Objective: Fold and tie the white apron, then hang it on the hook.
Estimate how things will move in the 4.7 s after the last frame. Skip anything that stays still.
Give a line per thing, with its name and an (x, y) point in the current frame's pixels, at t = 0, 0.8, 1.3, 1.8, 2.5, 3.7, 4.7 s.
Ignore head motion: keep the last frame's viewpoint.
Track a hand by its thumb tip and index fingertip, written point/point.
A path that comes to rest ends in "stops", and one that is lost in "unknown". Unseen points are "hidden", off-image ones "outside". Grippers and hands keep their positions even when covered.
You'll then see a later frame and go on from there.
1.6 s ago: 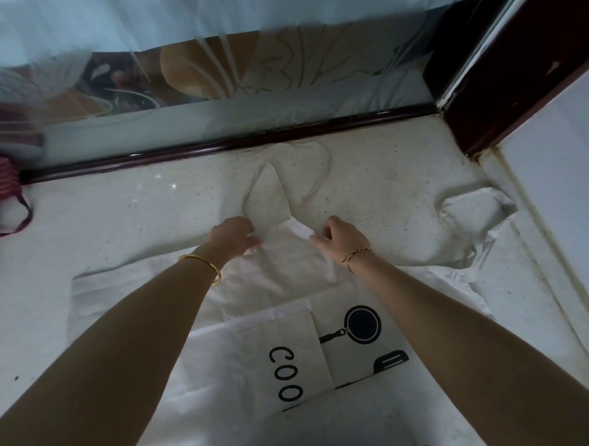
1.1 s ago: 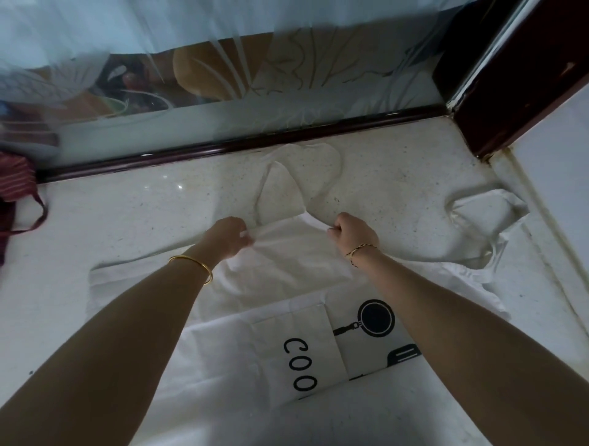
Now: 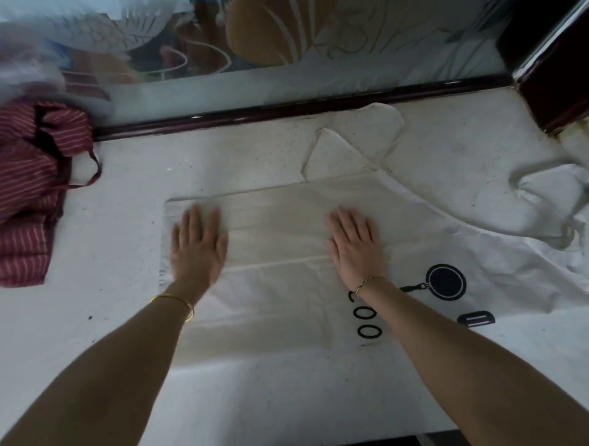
white apron: (322, 267) (327, 262) (342, 270) (340, 265) (333, 268) (301, 228) (325, 254)
left hand: (222, 234)/(209, 212) (370, 249)/(363, 221) (391, 330)/(369, 315) (368, 319)/(367, 309) (254, 314)/(254, 305) (180, 238)/(184, 233) (184, 233)/(191, 217)
right hand: (331, 240)/(334, 220) (506, 261)/(509, 241) (414, 295)/(410, 287) (401, 317)/(393, 291) (412, 259)/(418, 266) (360, 174)/(366, 160) (383, 198)/(374, 195)

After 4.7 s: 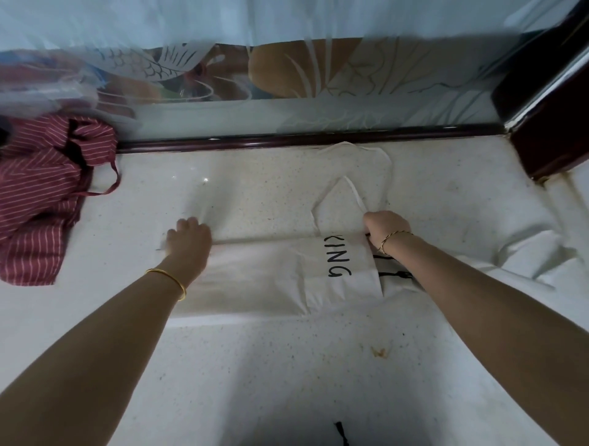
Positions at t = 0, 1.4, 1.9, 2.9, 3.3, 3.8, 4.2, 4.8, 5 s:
white apron: (322, 276) (318, 274) (328, 271) (356, 268) (379, 266) (401, 289) (380, 289) (356, 284) (366, 284)
left hand: (192, 246)/(199, 231) (361, 277)/(357, 241) (443, 280)/(453, 245) (482, 278)/(485, 238) (481, 277)/(484, 237) (516, 210)/(512, 240) (497, 240)/(491, 242) (398, 262)/(400, 268) (421, 272)/(413, 265)
right hand: (380, 227)/(372, 223) (528, 258)/(528, 247) (516, 268)/(520, 279) outside outside (487, 261)/(501, 259) (490, 287)/(490, 278) (514, 295)/(496, 291) (559, 285)/(562, 289)

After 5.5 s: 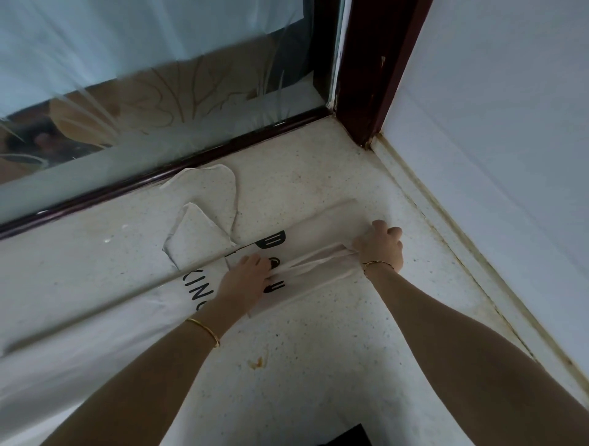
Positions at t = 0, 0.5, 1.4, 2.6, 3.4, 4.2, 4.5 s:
white apron: (189, 299) (187, 305) (150, 333) (129, 338) (148, 333) (202, 315) (197, 314)
left hand: (272, 272)/(268, 263) (261, 298)/(275, 261) (125, 265)/(169, 277) (108, 324)/(114, 326) (146, 339)/(127, 314) (105, 313)/(106, 310) (96, 328)/(86, 317)
right hand: (362, 240)/(375, 226) (365, 236)/(366, 232) (175, 311)/(171, 296) (249, 333)/(237, 294) (195, 313)/(192, 283) (158, 312)/(168, 293) (160, 318)/(174, 293)

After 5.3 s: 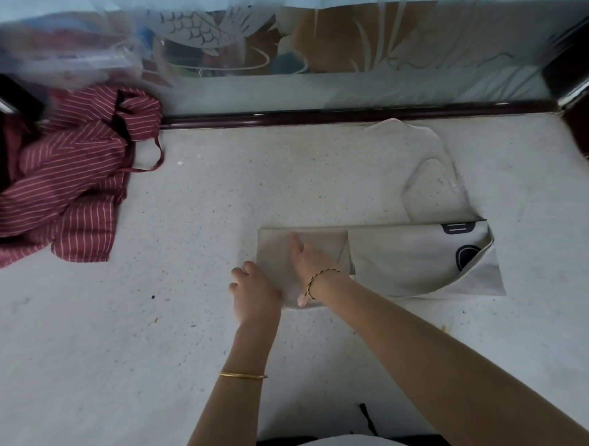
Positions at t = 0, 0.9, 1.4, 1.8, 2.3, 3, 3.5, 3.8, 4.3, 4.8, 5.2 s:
white apron: (377, 262) (397, 264) (399, 264) (418, 244) (426, 250) (429, 241) (421, 238) (418, 237) (421, 237) (409, 250) (410, 249)
left hand: (275, 290)/(252, 272) (316, 279)/(324, 254) (300, 233)/(304, 221) (357, 284)/(349, 274) (374, 277)/(365, 275) (396, 279)/(388, 267) (394, 277)/(391, 251) (387, 290)/(394, 269) (395, 260)/(384, 248) (382, 266)/(364, 252) (382, 296)/(385, 265)
right hand: (301, 300)/(295, 228) (333, 267)/(327, 251) (330, 314)/(343, 289) (419, 316)/(420, 299) (433, 330)/(432, 321) (452, 292)/(464, 308) (451, 282)/(464, 283) (441, 284)/(445, 280) (448, 284)/(450, 277) (442, 274)/(450, 278) (440, 278)/(452, 273)

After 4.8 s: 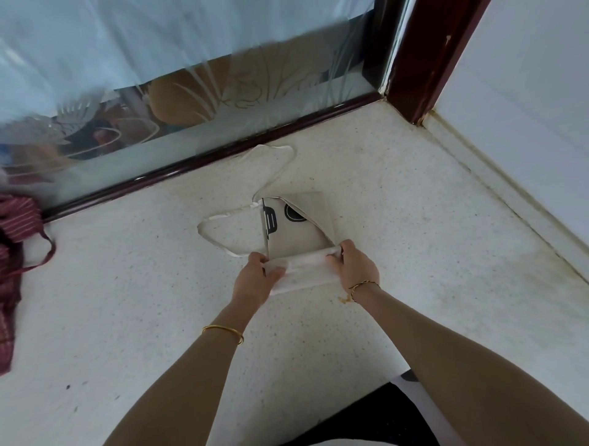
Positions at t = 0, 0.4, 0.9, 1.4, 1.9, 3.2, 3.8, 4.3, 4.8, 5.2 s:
white apron: (299, 244) (299, 242) (301, 238) (299, 249) (298, 248) (289, 257) (316, 255) (349, 236) (338, 234) (330, 236)
left hand: (281, 266)/(266, 260) (291, 292)/(285, 264) (289, 272)/(286, 258) (274, 260)/(262, 250) (281, 278)/(282, 256) (272, 252)/(258, 253) (260, 241)/(261, 221) (313, 233)/(322, 238) (325, 231)/(323, 240) (317, 226)/(320, 227)
right hand: (331, 253)/(341, 253) (332, 257)/(342, 249) (324, 285)/(333, 259) (328, 248)/(338, 253) (319, 269)/(326, 249) (291, 255)/(291, 235) (317, 255)/(327, 244) (348, 232)/(352, 224) (333, 225)/(342, 223) (327, 198)/(314, 200)

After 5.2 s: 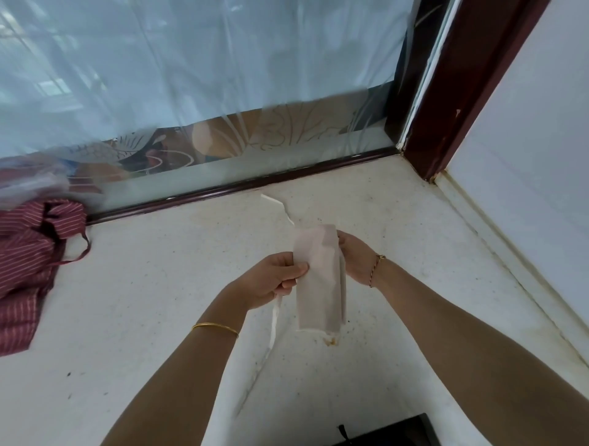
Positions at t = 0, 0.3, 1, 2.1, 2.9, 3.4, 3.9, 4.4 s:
white apron: (318, 278) (296, 260) (305, 295) (308, 266) (310, 321) stops
left hand: (306, 267)/(309, 268) (284, 254)/(289, 257) (314, 271)/(301, 272) (308, 240)/(298, 261) (293, 313)/(284, 327) (299, 312)/(321, 313) (321, 314)/(319, 310) (316, 303)/(315, 311)
right hand: (322, 241)/(309, 242) (320, 253)/(320, 265) (311, 251)/(316, 250) (327, 252)/(334, 262) (298, 314)/(306, 308) (310, 321)/(311, 327) (314, 303)/(318, 312) (314, 287)/(314, 299)

